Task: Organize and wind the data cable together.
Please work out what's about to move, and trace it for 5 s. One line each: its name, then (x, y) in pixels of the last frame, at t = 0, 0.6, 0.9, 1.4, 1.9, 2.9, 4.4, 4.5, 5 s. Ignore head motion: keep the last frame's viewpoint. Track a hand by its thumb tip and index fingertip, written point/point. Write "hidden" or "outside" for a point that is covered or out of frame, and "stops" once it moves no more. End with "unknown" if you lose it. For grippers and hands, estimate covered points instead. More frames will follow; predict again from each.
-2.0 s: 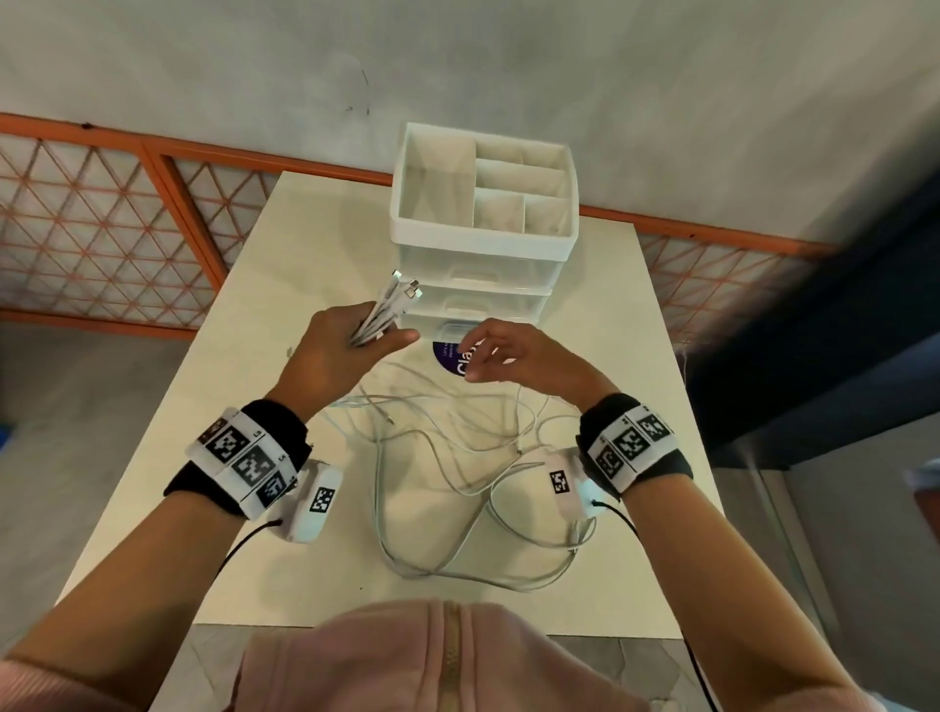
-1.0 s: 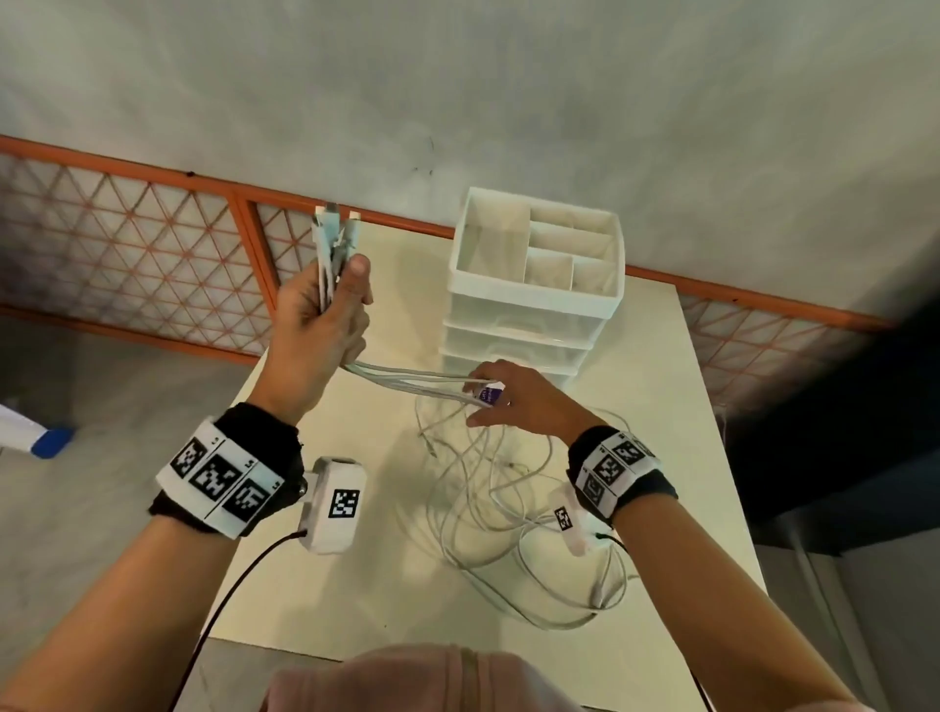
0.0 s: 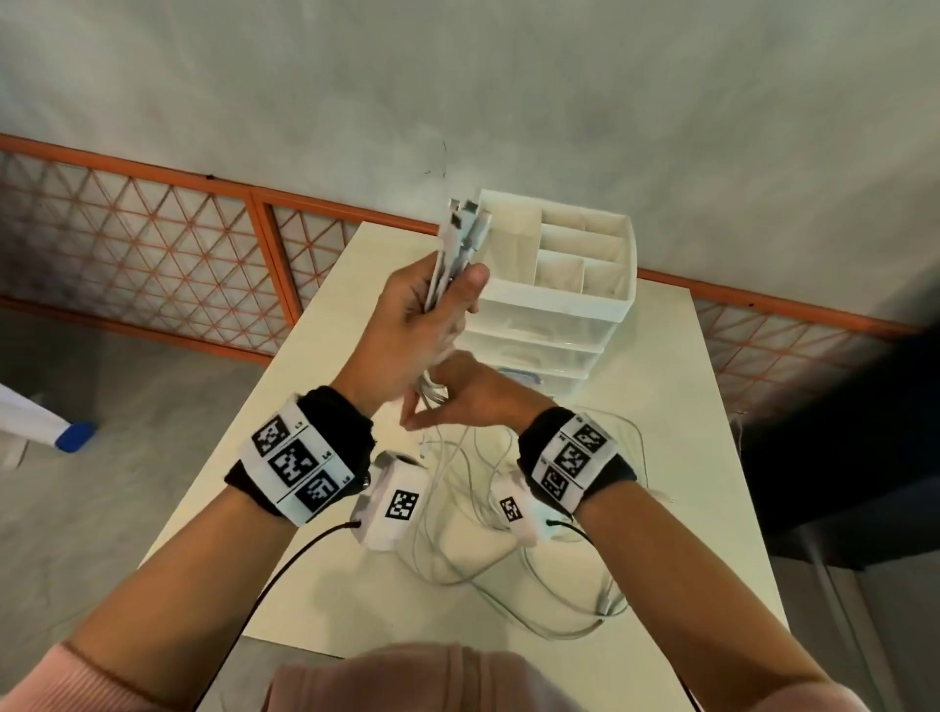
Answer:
bunch of white data cables: (435, 393) (460, 372) (467, 371) (467, 301) (455, 356) (480, 267) (428, 333) (436, 357) (438, 380)
left hand: (478, 266)/(468, 300) (469, 408)/(459, 381) (471, 394)/(458, 393) (405, 261)/(408, 280) (337, 300)/(303, 302) (418, 235)/(411, 268) (400, 279)/(377, 312) (406, 310)/(379, 342) (399, 338)/(369, 367)
right hand: (404, 430)/(403, 397) (458, 376)/(454, 375) (470, 381)/(461, 374) (489, 412)/(513, 417) (533, 390)/(553, 395) (576, 442)/(563, 413) (547, 486)/(526, 468) (534, 485)/(514, 494) (501, 483)/(517, 479)

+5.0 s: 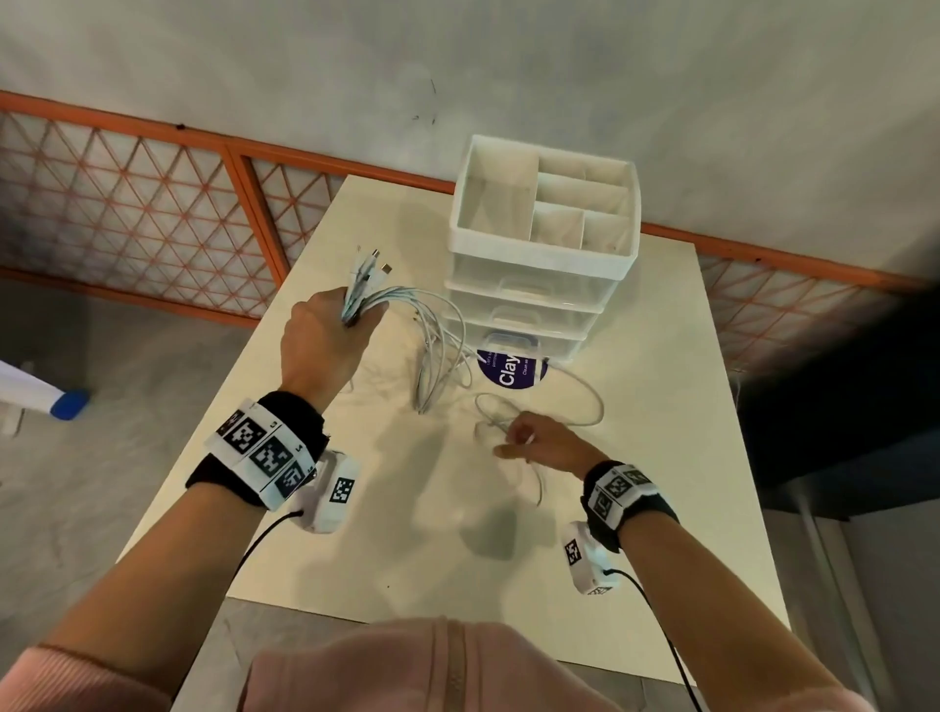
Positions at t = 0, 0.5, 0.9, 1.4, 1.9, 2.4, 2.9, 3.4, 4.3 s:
bunch of white data cables: (429, 345) (443, 357) (474, 415) (499, 442) (496, 450) (499, 453) (505, 452) (506, 450) (483, 440)
left hand: (384, 301)/(354, 332) (407, 334)/(377, 358) (490, 325)/(450, 329) (515, 321)/(537, 324) (486, 303)/(502, 324) (502, 307)/(528, 321) (491, 312)/(502, 334) (508, 310)/(519, 340) (500, 291)/(507, 305)
right hand: (496, 448)/(513, 444) (546, 424)/(544, 422) (541, 322)/(536, 325) (522, 308)/(512, 278) (512, 316)/(513, 298) (515, 304)/(506, 299) (535, 292)/(526, 291) (516, 303)/(530, 278) (469, 337)/(482, 282)

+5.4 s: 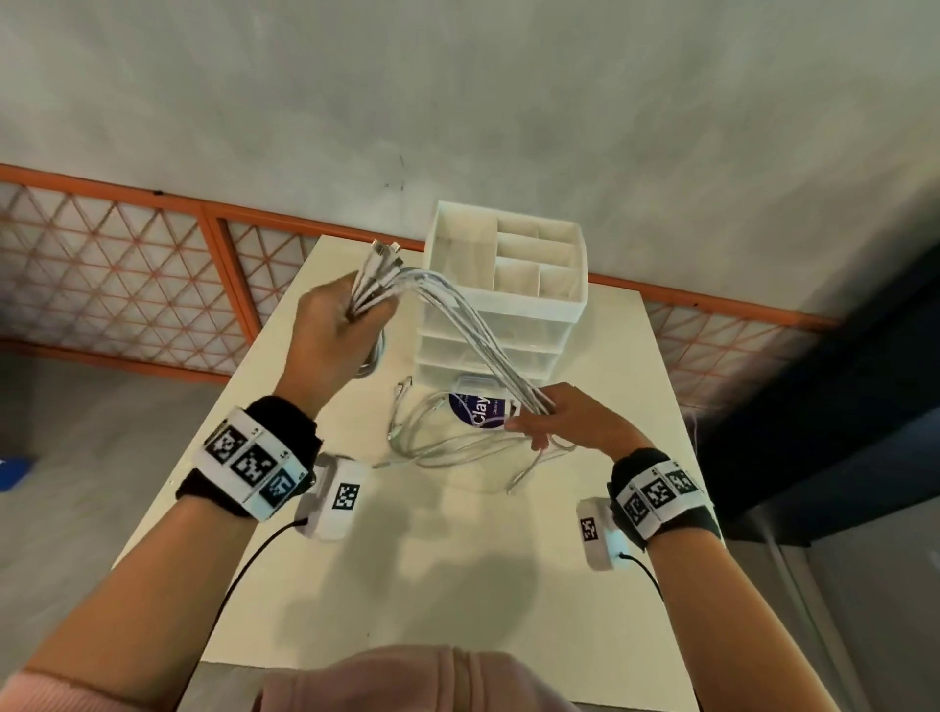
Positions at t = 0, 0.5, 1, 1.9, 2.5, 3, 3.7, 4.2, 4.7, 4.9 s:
bunch of white data cables: (470, 326) (453, 414) (488, 367) (476, 326) (481, 326) (478, 331) (459, 324) (437, 412) (472, 428) (479, 433)
left hand: (392, 289)/(363, 320) (422, 392)/(377, 373) (463, 372)/(463, 377) (411, 288)/(388, 319) (428, 300)/(402, 327) (419, 287)/(399, 316) (397, 332)/(377, 336) (436, 297)/(421, 341) (443, 365)/(427, 356) (456, 347)/(460, 427)
right hand: (504, 423)/(527, 434) (505, 395)/(536, 425) (540, 310)/(494, 392) (538, 390)/(531, 389) (504, 377)/(495, 377) (512, 402)/(504, 377) (565, 433)/(584, 423) (422, 430)/(414, 434) (455, 337)/(496, 378) (464, 330)/(500, 378)

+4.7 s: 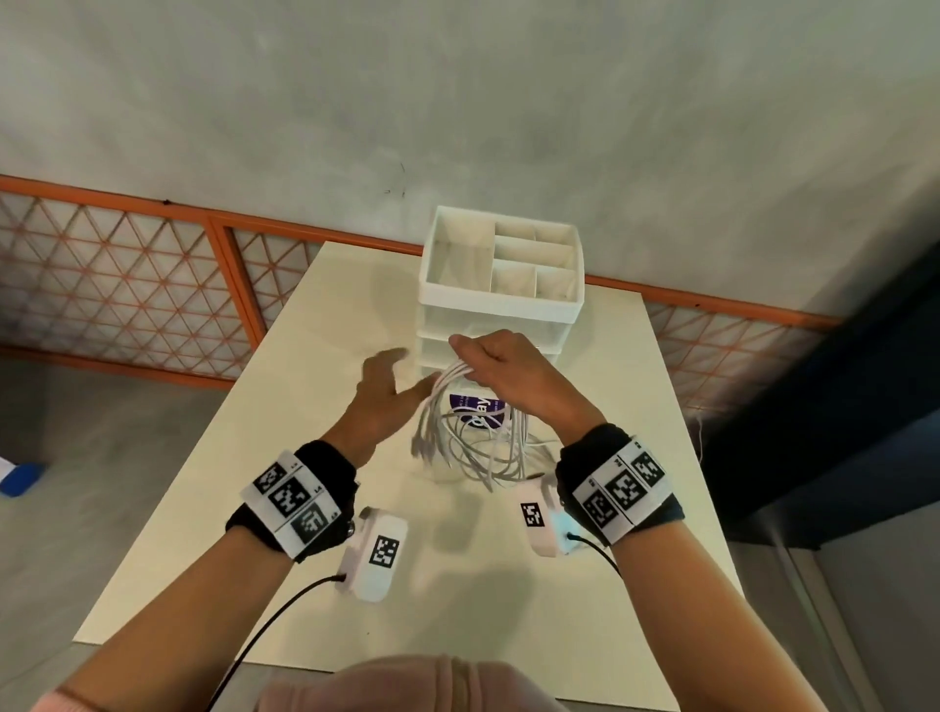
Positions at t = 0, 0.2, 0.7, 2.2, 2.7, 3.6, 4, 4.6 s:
bunch of white data cables: (467, 426) (474, 430) (475, 389) (409, 367) (400, 382) (449, 390) (464, 384) (464, 373)
left hand: (440, 365)/(425, 356) (450, 346)/(455, 424) (426, 334)/(420, 380) (370, 302)/(386, 323) (356, 292)/(374, 320) (469, 317)/(465, 354) (481, 330)/(499, 371) (470, 347)/(458, 380)
right hand: (450, 337)/(490, 376) (459, 330)/(494, 376) (491, 344)/(505, 388) (427, 395)/(423, 422) (428, 418)/(402, 384) (471, 397)/(473, 382) (471, 402)/(495, 335) (501, 389)/(518, 397)

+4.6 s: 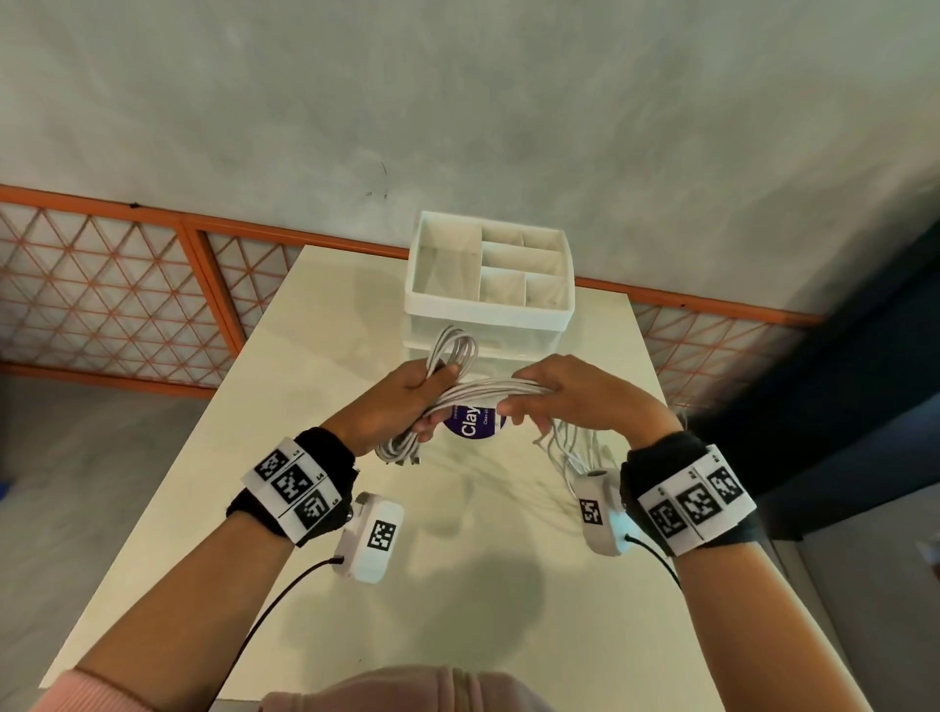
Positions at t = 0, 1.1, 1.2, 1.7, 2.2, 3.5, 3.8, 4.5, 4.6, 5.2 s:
bunch of white data cables: (455, 391) (465, 334) (460, 333) (437, 381) (424, 377) (385, 360) (397, 381) (450, 376) (450, 377) (442, 401)
left hand: (461, 363)/(450, 399) (455, 345)/(455, 387) (460, 340)/(451, 380) (467, 346)/(464, 394) (442, 334)/(463, 368) (346, 300)/(373, 328) (361, 304)/(375, 331) (473, 327)/(479, 368) (476, 335)/(489, 370) (479, 364)/(463, 407)
right hand: (495, 407)/(512, 413) (516, 341)/(500, 388) (508, 356)/(491, 400) (457, 378)/(446, 402) (453, 375)/(447, 419) (424, 420)/(399, 393) (456, 444)/(427, 437) (459, 401)/(489, 339) (461, 403)/(486, 332) (484, 374)/(538, 388)

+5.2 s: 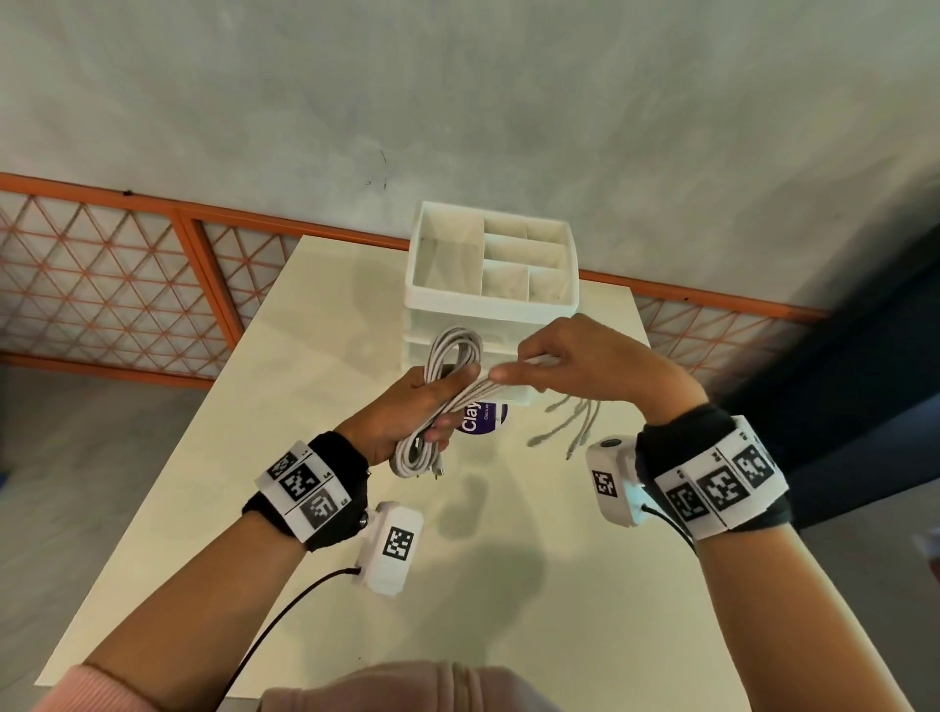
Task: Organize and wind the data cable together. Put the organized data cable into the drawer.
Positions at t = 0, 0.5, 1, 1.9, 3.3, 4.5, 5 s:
bunch of white data cables: (444, 399) (468, 412) (455, 413) (455, 402) (466, 403) (478, 431) (475, 440)
left hand: (482, 362)/(465, 405) (447, 331)/(480, 423) (481, 392)/(474, 424) (479, 366)/(488, 398) (499, 385)/(506, 386) (481, 377)/(470, 374) (465, 338)/(457, 386)
right hand: (487, 373)/(542, 387) (463, 334)/(501, 367) (506, 311)/(516, 347) (479, 382)/(478, 397) (443, 449)/(426, 423) (452, 466)/(462, 478) (441, 454)/(471, 467)

